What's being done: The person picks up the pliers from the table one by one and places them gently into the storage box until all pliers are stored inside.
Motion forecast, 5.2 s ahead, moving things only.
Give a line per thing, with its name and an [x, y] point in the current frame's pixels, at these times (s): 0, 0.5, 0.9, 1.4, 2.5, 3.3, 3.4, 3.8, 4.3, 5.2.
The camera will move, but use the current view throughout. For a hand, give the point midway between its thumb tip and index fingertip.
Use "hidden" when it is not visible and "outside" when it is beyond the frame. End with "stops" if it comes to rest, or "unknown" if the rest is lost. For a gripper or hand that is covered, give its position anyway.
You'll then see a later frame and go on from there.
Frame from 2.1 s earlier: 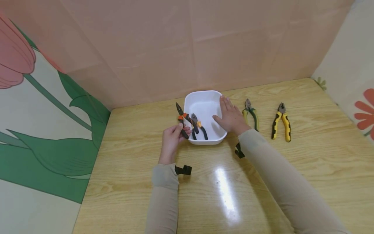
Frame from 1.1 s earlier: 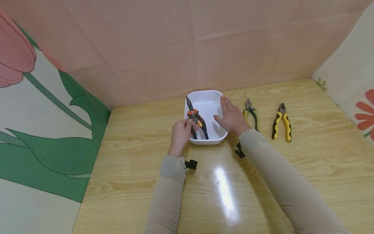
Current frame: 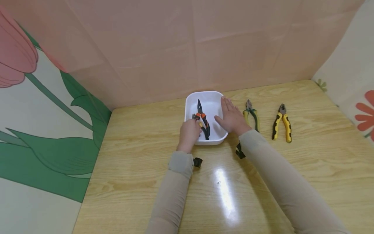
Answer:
black and orange needle-nose pliers: [201, 116] [202, 119] [203, 120] [204, 121] [206, 123] stops

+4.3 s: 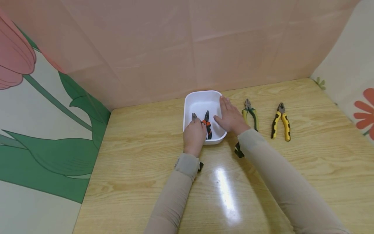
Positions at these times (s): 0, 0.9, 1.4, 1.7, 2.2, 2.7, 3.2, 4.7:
left hand: [208, 124] [210, 120] [202, 115] [201, 116] [200, 120] stops

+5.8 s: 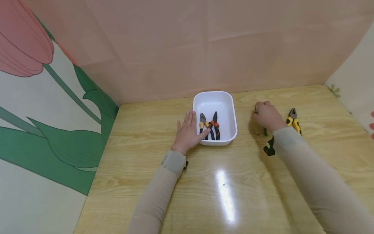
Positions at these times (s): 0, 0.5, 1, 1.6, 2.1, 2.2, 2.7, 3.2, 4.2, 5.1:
right hand: [263, 110] [269, 111] [270, 121] [272, 123] [272, 123] [272, 123] [271, 124] [271, 123] [266, 117] [266, 116]

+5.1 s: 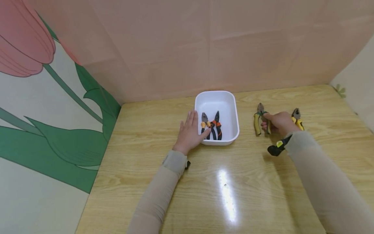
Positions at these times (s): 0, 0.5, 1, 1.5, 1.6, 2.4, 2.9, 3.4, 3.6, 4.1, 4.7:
green and yellow pliers: [261, 116] [261, 116] [260, 115] [260, 115] [260, 114] [259, 111] [256, 109] [255, 105] [253, 102] [246, 98] [237, 98]
right hand: [268, 117] [269, 116] [269, 116] [269, 116] [269, 116] [268, 112] [265, 110] [265, 106] [263, 104] [255, 101] [246, 101]

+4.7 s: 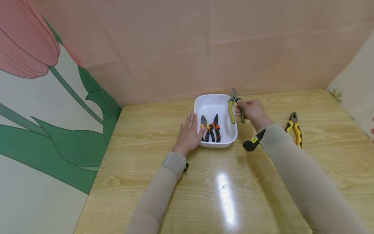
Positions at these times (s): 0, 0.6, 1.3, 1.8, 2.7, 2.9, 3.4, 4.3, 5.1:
green and yellow pliers: [236, 101] [226, 103] [220, 105] [216, 106] [213, 111] [213, 112] [212, 114] [212, 117] [211, 117]
right hand: [244, 104] [236, 105] [230, 107] [226, 109] [222, 114] stops

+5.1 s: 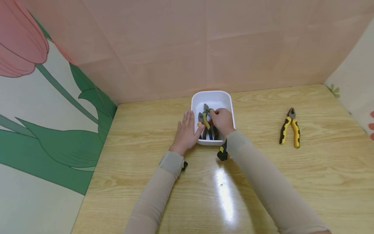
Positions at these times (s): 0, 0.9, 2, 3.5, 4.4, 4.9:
right hand: [218, 112] [218, 114] [219, 114] [218, 112] [218, 107] [224, 106]

